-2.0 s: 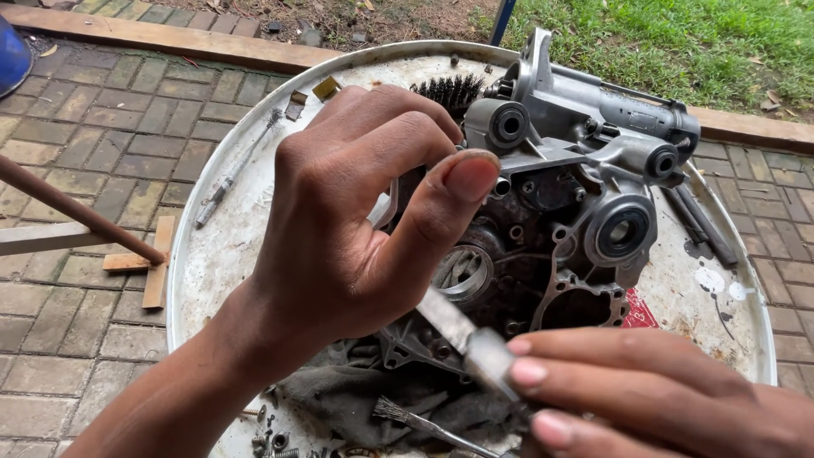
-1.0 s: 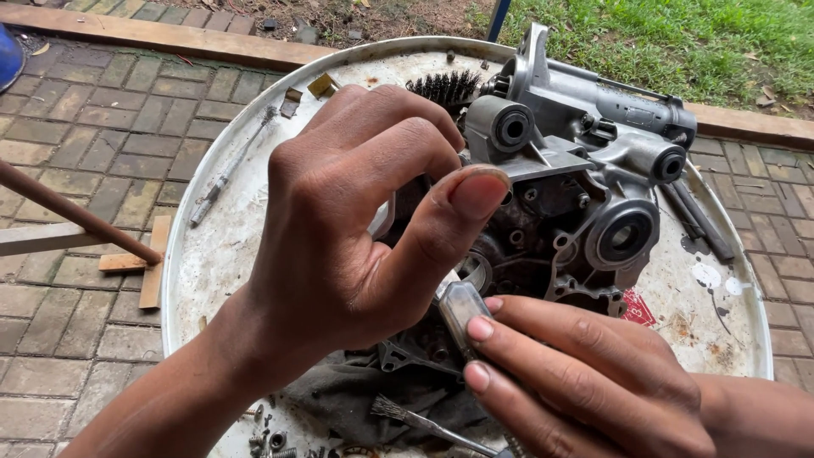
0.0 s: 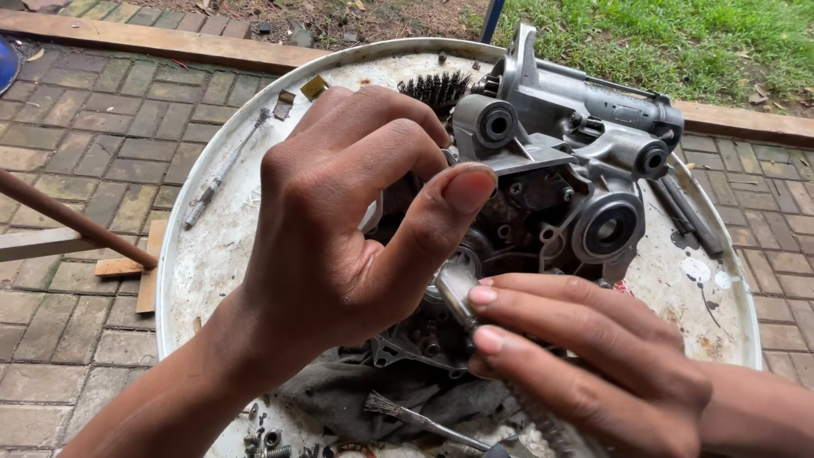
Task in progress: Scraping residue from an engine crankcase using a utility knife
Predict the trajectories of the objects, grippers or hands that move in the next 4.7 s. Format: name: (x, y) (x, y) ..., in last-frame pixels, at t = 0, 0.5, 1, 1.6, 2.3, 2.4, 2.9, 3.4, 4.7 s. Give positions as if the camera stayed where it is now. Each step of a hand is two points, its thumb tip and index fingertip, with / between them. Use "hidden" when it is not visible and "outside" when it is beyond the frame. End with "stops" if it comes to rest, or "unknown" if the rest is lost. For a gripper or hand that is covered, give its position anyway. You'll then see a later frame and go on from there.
clear utility knife with green trim: (515, 382) (479, 382) (539, 364) (722, 274) (739, 172) (739, 185) (720, 233) (713, 239) (717, 274)
aluminium engine crankcase: (524, 226) (520, 234) (506, 223) (516, 225) (525, 224) (527, 223) (521, 223) (522, 224) (529, 229)
left hand: (475, 173)/(439, 200) (471, 160)/(433, 197) (454, 131)/(425, 175) (525, 241)/(498, 236) (503, 193)/(463, 199) (498, 189)/(468, 193) (493, 187)/(459, 196) (494, 185)/(462, 204) (425, 130)/(442, 172)
right hand: (528, 400)/(478, 342) (495, 417)/(460, 393) (524, 400)/(512, 346) (787, 321)/(761, 250) (736, 165)/(723, 141) (736, 186)/(728, 158) (689, 228)/(700, 192) (671, 229)/(685, 199) (669, 263)/(682, 228)

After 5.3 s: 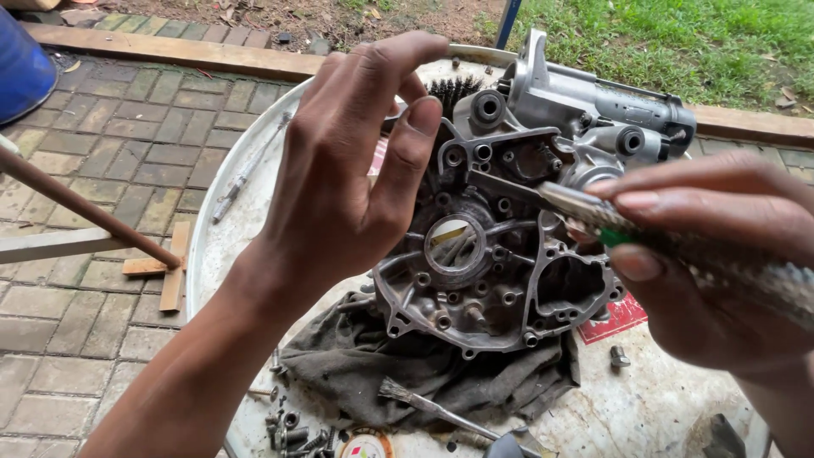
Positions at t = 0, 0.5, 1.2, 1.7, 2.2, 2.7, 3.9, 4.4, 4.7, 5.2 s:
clear utility knife with green trim: (693, 252) (655, 176) (676, 163) (685, 221) (678, 227) (685, 210) (645, 281) (652, 282) (689, 217) (694, 215)
left hand: (427, 107)/(446, 59) (433, 113)/(442, 69) (439, 118)/(448, 76) (441, 119)/(452, 81) (443, 121)/(450, 86) (445, 123)/(451, 90) stops
right hand: (627, 249)/(637, 205) (579, 178)/(583, 137) (609, 132)/(603, 132) (612, 162)/(643, 178) (574, 192)/(601, 202) (601, 166)/(642, 172) (543, 233)/(597, 235) (543, 229)/(593, 236) (594, 165)/(620, 173) (607, 159)/(630, 175)

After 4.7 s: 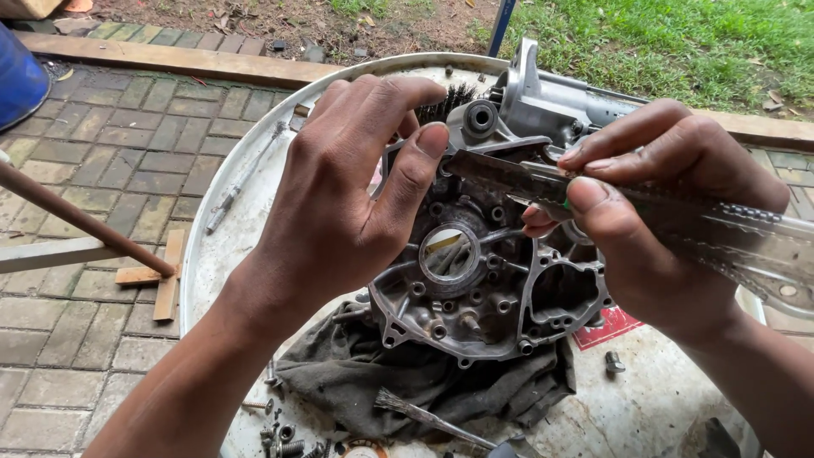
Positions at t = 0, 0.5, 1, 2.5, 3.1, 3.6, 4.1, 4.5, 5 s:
clear utility knife with green trim: (680, 226) (685, 224) (687, 228) (667, 249) (659, 272) (650, 285) (675, 261) (719, 201) (686, 278)
left hand: (439, 137)/(449, 105) (436, 137)/(446, 108) (437, 136)/(445, 116) (437, 137)/(445, 120) stops
right hand: (587, 175)/(612, 183) (599, 169)/(622, 185) (595, 180)/(625, 189) (569, 205)/(621, 213) (549, 224)/(603, 227) (540, 230)/(590, 240) (571, 211)/(626, 218) (664, 158)/(701, 151) (583, 241)/(631, 241)

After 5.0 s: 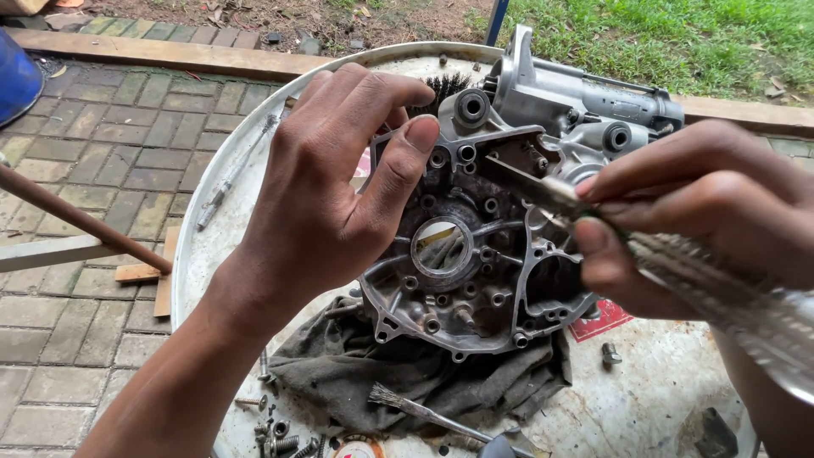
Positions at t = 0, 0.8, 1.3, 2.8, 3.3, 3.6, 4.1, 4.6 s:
clear utility knife with green trim: (680, 270) (664, 296) (664, 299) hidden hidden hidden (580, 219) (600, 262)
aluminium engine crankcase: (500, 216) (497, 217) (500, 219) (475, 203) (432, 206) (430, 204) (444, 202) (457, 199)
left hand: (426, 128)/(430, 116) (435, 132)/(425, 127) (436, 133)/(424, 129) (398, 97)/(404, 121) (374, 98)/(377, 135) (371, 98)/(383, 133) (377, 99)/(379, 138) (384, 99)/(400, 128)
right hand: (576, 233)/(625, 233) (563, 215)/(633, 243) (549, 219)/(610, 250) unknown

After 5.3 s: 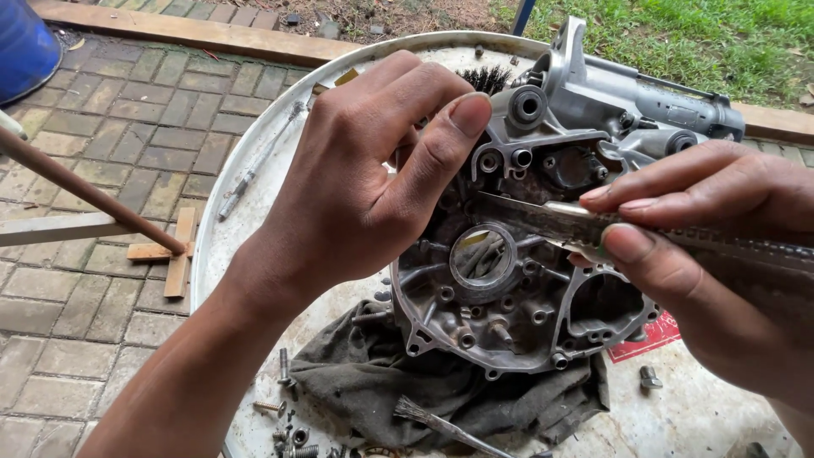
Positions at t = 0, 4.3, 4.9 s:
clear utility knife with green trim: (700, 254) hidden (580, 408)

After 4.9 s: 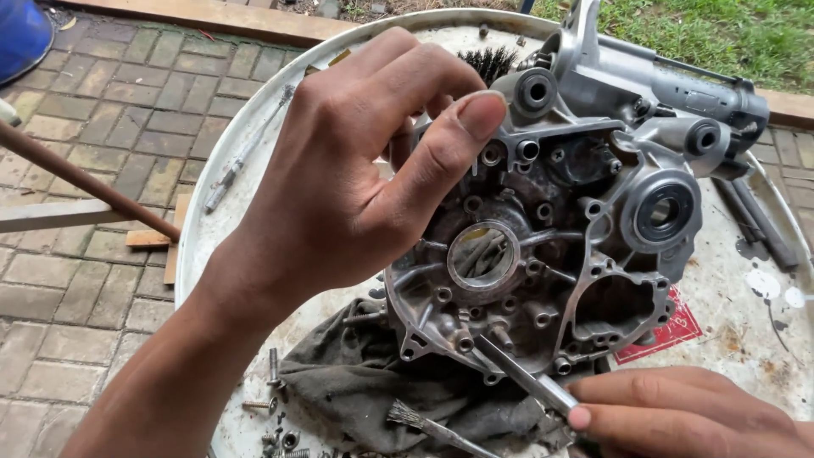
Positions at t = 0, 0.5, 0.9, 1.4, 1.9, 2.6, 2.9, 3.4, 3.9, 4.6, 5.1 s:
clear utility knife with green trim: (585, 420) (587, 432) (626, 453) (731, 388) (626, 230) (586, 274) (571, 277) (571, 255) (558, 209) (555, 196) (566, 196)
aluminium engine crankcase: (547, 223) (552, 233) (560, 241) (557, 238) (511, 212) (468, 191) (479, 204) (483, 218) (482, 220) (484, 223) (488, 225)
left hand: (489, 107)/(478, 138) (490, 112)/(479, 138) (480, 106)/(473, 130) (430, 77)/(416, 103) (454, 120)/(440, 104) (455, 132)/(445, 91) (468, 128)/(453, 93) (464, 124)/(454, 87) (463, 128)/(457, 85) (461, 128)/(457, 84) (465, 130)/(462, 79)
right hand: outside/(574, 416) outside/(568, 422) (580, 448)/outside (625, 403)/(690, 367) (602, 283)/(606, 217) (604, 303)/(578, 237) (548, 319)/(541, 245) (525, 295)/(513, 240) (522, 261)/(511, 222) (523, 258)/(507, 217) (526, 258)/(511, 214)

